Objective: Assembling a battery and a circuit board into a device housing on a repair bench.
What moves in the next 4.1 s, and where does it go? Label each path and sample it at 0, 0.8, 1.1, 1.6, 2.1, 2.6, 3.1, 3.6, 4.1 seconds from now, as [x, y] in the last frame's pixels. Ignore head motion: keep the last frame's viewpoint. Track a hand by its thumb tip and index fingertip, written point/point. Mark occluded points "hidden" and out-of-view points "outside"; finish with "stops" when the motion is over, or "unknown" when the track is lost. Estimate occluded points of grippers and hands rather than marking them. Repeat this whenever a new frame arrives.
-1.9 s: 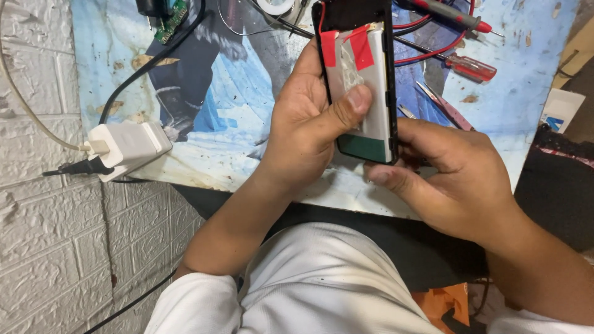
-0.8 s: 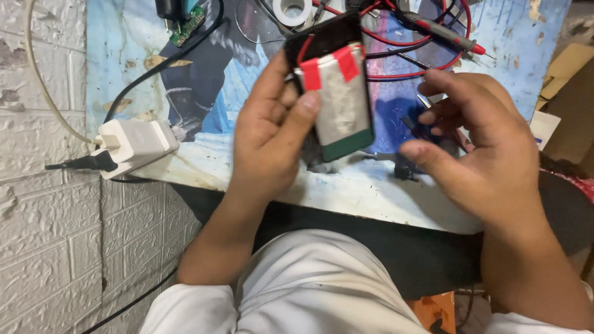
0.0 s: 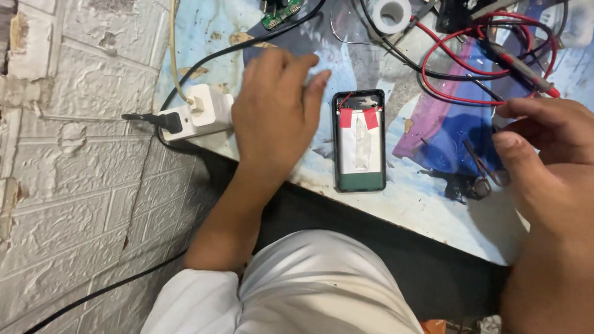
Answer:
small green circuit board with USB ports: [282, 11] [277, 15] [290, 18] [283, 10] [398, 65] [475, 147] [474, 153] [472, 161] [471, 163]
left hand: [322, 75]/[315, 60] [285, 39]/[278, 19] [300, 35]/[288, 6] [272, 26]/[269, 4] [371, 80]/[389, 65] [463, 160]/[481, 130] [474, 151]/[489, 132] [475, 162]/[487, 139] [476, 162]/[486, 141]
right hand: [500, 133]/[514, 105] [500, 152]/[518, 125] [496, 152]/[513, 125] [486, 152]/[493, 124] [484, 150]/[490, 119] [470, 159]/[482, 138] [466, 176]/[486, 143] [470, 182]/[490, 153] [465, 186]/[491, 157]

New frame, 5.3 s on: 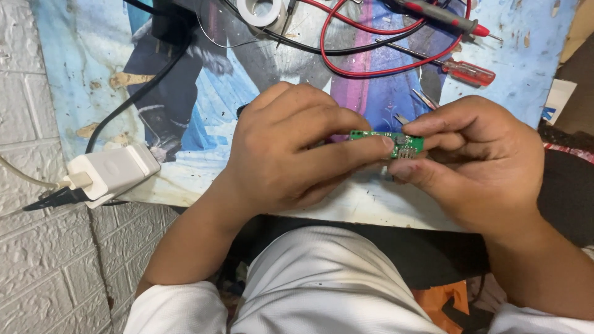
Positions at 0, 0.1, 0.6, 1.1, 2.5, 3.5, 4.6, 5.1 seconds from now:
small green circuit board with USB ports: [387, 145] [388, 146] [389, 154] [387, 154] [388, 159] [392, 159] [388, 164] [388, 165]
left hand: [364, 158]/[388, 144] [371, 159]/[371, 145] [371, 159]/[366, 153] [366, 159]/[366, 154] [380, 173]/[360, 149] [382, 180]/[363, 147] [378, 207]/[372, 142] [377, 209]/[369, 143]
right hand: [394, 168]/[414, 131] [393, 168]/[417, 131] [396, 175]/[420, 137] [395, 176]/[421, 137] [408, 167]/[415, 149] [409, 168]/[418, 151] [419, 167]/[416, 174] [421, 172]/[411, 179]

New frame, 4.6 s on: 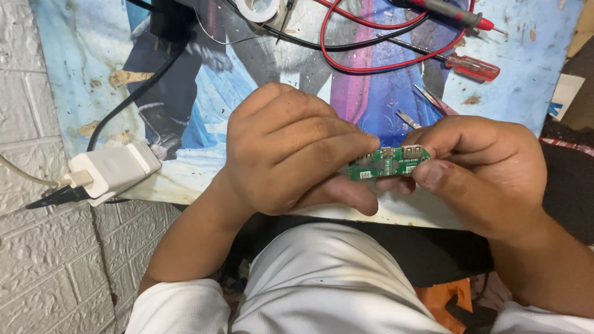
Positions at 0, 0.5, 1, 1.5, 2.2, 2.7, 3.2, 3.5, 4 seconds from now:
left hand: [378, 206]/[372, 140] [376, 208]/[368, 141] [373, 209]/[367, 140] [374, 211]/[371, 141] [371, 215]/[367, 147] [369, 219]/[366, 148] stops
right hand: [420, 166]/[417, 172] [422, 170]/[412, 177] [421, 171]/[409, 180] [421, 169]/[413, 175] [419, 174]/[402, 178] [418, 178]/[400, 183] [418, 178]/[404, 189] [416, 177]/[400, 184] [415, 177]/[398, 183]

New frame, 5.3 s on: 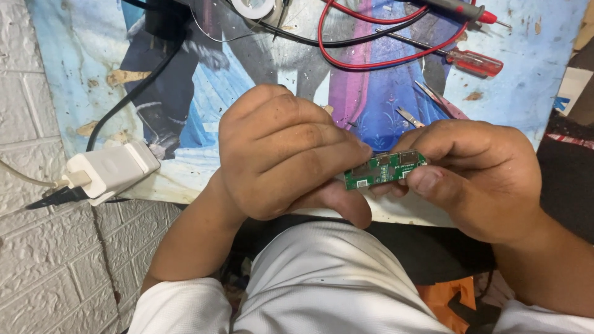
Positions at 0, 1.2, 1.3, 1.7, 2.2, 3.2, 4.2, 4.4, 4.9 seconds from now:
small green circuit board with USB ports: [384, 169] [386, 169] [385, 169] [385, 170] [384, 162] [402, 167] [396, 174] stops
left hand: [368, 218]/[363, 148] [368, 209]/[362, 149] [367, 208]/[361, 149] [362, 207]/[362, 150] [366, 212]/[355, 144] [401, 207]/[406, 147] [387, 223]/[400, 150] [387, 222]/[401, 150] [391, 214]/[399, 146]
right hand: [410, 174]/[402, 182] [430, 153]/[398, 190] [429, 152]/[397, 189] [430, 153]/[397, 190] [437, 160]/[412, 157] [426, 152]/[449, 131] [421, 166]/[439, 141] [423, 166]/[443, 140] [421, 163]/[445, 152]

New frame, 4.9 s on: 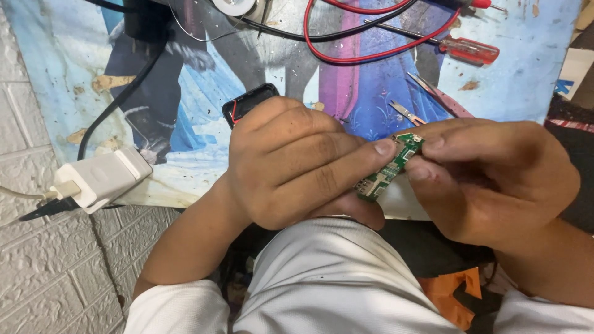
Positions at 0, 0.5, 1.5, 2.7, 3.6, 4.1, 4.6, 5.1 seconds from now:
small green circuit board with USB ports: [389, 168] [390, 173] [391, 175] [376, 172] [382, 174] [381, 173] [385, 167] [386, 167]
left hand: [383, 216]/[388, 145] [381, 218]/[388, 153] [373, 218]/[385, 158] [372, 235]/[372, 146] [381, 231]/[379, 153] [381, 228]/[378, 152] [387, 216]/[380, 150] [385, 211]/[381, 149]
right hand: [415, 160]/[440, 148] [416, 164]/[426, 160] [412, 172]/[431, 174] [399, 162]/[406, 130] [405, 168]/[416, 126] [406, 166]/[415, 128] [408, 166]/[427, 129] [404, 170]/[429, 130]

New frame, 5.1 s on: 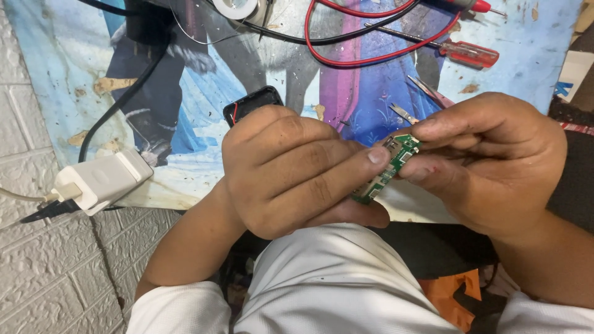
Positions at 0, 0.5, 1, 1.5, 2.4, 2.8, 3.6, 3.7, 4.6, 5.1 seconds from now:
small green circuit board with USB ports: [386, 170] [385, 172] [400, 155] [387, 119] [382, 130] [386, 130] stops
left hand: [386, 213]/[382, 151] [386, 219]/[380, 154] [383, 194]/[390, 157] [366, 132]/[378, 101] [374, 149]/[366, 113] [367, 145]/[350, 98] [363, 146]/[361, 124] [364, 144]/[361, 131] [353, 151]/[356, 152] [359, 147]/[357, 142]
right hand: [404, 172]/[429, 132] [405, 172]/[428, 133] [421, 154]/[431, 132] [416, 122]/[429, 102] [400, 145]/[435, 112] [402, 147]/[444, 108] [399, 151]/[448, 115] [399, 153]/[449, 116] [400, 153]/[452, 117] [399, 150]/[447, 118]

